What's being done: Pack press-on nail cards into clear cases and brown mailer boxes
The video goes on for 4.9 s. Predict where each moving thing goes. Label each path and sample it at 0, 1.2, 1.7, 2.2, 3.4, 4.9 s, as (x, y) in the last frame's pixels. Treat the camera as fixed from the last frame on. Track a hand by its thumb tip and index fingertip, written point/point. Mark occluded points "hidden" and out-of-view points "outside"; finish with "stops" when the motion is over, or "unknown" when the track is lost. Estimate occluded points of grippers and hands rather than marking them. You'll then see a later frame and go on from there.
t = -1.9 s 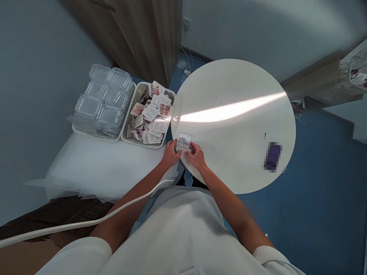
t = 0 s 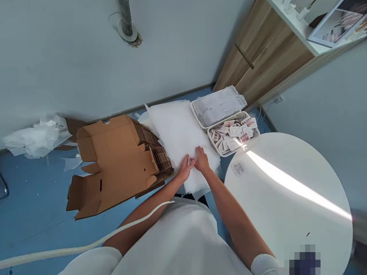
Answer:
white foam wrapping sheet: (181, 137) (179, 139) (185, 143) (247, 195) (248, 198) (241, 198)
left hand: (193, 160)/(189, 155) (191, 160)/(186, 154) (208, 170)/(196, 155) (245, 205)/(235, 181) (245, 225)/(254, 215) (231, 171)/(235, 163)
right hand: (193, 160)/(196, 149) (204, 153)/(206, 148) (219, 169)/(211, 159) (288, 225)/(294, 213) (256, 239)/(270, 230) (239, 180)/(241, 174)

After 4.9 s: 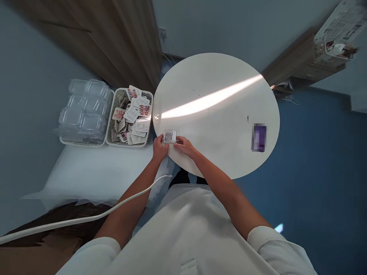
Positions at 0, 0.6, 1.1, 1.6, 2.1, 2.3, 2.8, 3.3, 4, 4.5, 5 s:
small clear case with nail card: (170, 137) (217, 151) (226, 152) (225, 155) (225, 155) (225, 155) (225, 155) (225, 155) (222, 156) hidden hidden
white foam wrapping sheet: (204, 145) (204, 145) (204, 145) (204, 145) (210, 141) (210, 141) (209, 142) (208, 144) (209, 145) (209, 152) (210, 148)
left hand: (166, 144)/(164, 135) (208, 159)/(209, 147) (217, 162)/(217, 151) (213, 169)/(212, 160) (210, 167)/(212, 160) (208, 165)/(210, 163) (206, 161)/(205, 161) (204, 159)/(205, 150) (215, 165)/(218, 159) (214, 172)/(215, 166) (215, 161)/(214, 154)
right hand: (174, 145)/(174, 137) (220, 160)/(218, 152) (229, 161)/(225, 153) (225, 172)/(223, 165) (226, 164)/(225, 165) (226, 170)/(226, 166) (234, 161)/(231, 163) (231, 158)/(230, 152) (222, 164)/(221, 158) (222, 173)/(222, 169) (224, 158)/(223, 156)

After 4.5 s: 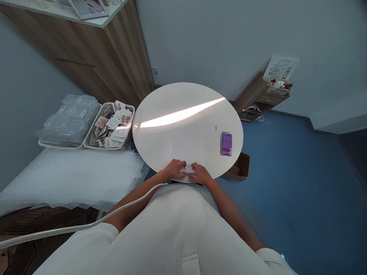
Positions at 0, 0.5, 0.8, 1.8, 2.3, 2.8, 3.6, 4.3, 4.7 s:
left hand: (184, 174)/(186, 169) (185, 162)/(185, 157) (182, 155)/(182, 158) (177, 156)/(173, 158) (184, 167)/(188, 155) (187, 168)/(187, 163) (174, 158)/(171, 161) (184, 168)/(189, 158) (183, 170)/(189, 158)
right hand: (192, 175)/(192, 171) (193, 160)/(193, 160) (193, 157)/(192, 155) (201, 158)/(199, 157) (191, 168)/(189, 158) (192, 169)/(192, 165) (197, 155)/(197, 153) (196, 158)/(202, 154) (196, 158)/(205, 153)

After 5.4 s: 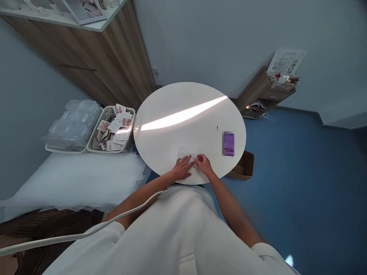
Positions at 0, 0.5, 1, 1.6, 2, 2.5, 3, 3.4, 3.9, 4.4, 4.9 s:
white foam wrapping sheet: (188, 157) (188, 156) (181, 160) (187, 160) (190, 157) (190, 156) (191, 155) (188, 160) (191, 155) stops
right hand: (197, 160)/(197, 159) (196, 164)/(196, 155) (189, 169)/(188, 157) (188, 168)/(189, 159) (193, 164)/(192, 157) (193, 164)/(192, 159) (191, 171)/(188, 158) (192, 168)/(190, 161) (193, 157)/(195, 153) (198, 159)/(199, 157) (196, 158)/(197, 154)

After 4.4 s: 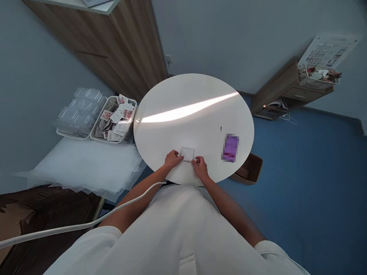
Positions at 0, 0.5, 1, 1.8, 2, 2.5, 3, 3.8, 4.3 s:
white foam wrapping sheet: (187, 154) (187, 155) (161, 148) (142, 138) stops
brown cardboard mailer box: (13, 228) (13, 228) (13, 228) (13, 228) (13, 228) (13, 228) (13, 228) outside outside
left hand: (183, 157)/(178, 156) (182, 158)/(179, 155) (157, 152)/(156, 148) (140, 146)/(138, 141) (140, 146)/(137, 141) (141, 157)/(136, 151) (137, 188)/(137, 182) outside outside
right hand: (193, 160)/(196, 158) (192, 159)/(194, 155) (166, 152)/(167, 150) (147, 145)/(149, 140) (146, 146)/(149, 140) (158, 156)/(160, 152) (153, 175)/(154, 173) (5, 246)/outside (10, 219)/(22, 216)

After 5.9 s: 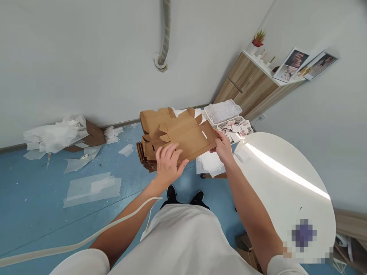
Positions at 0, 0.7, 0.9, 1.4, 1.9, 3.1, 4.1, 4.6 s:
brown cardboard mailer box: (185, 136) (265, 180) (269, 190) (261, 193) (266, 193) (263, 193) (260, 190) (259, 189)
left hand: (186, 160)/(182, 152) (251, 183)/(249, 176) (256, 185)/(256, 180) (252, 180)/(251, 177) (254, 193)/(259, 188) (252, 195)/(268, 185) (245, 182)/(246, 173) (253, 188)/(250, 182)
right hand: (216, 139)/(213, 130) (301, 216)/(294, 208) (301, 227)/(288, 221) (283, 224)/(280, 219) (287, 213)/(292, 214) (284, 205)/(284, 204) (255, 206)/(270, 196) (253, 204)/(267, 193)

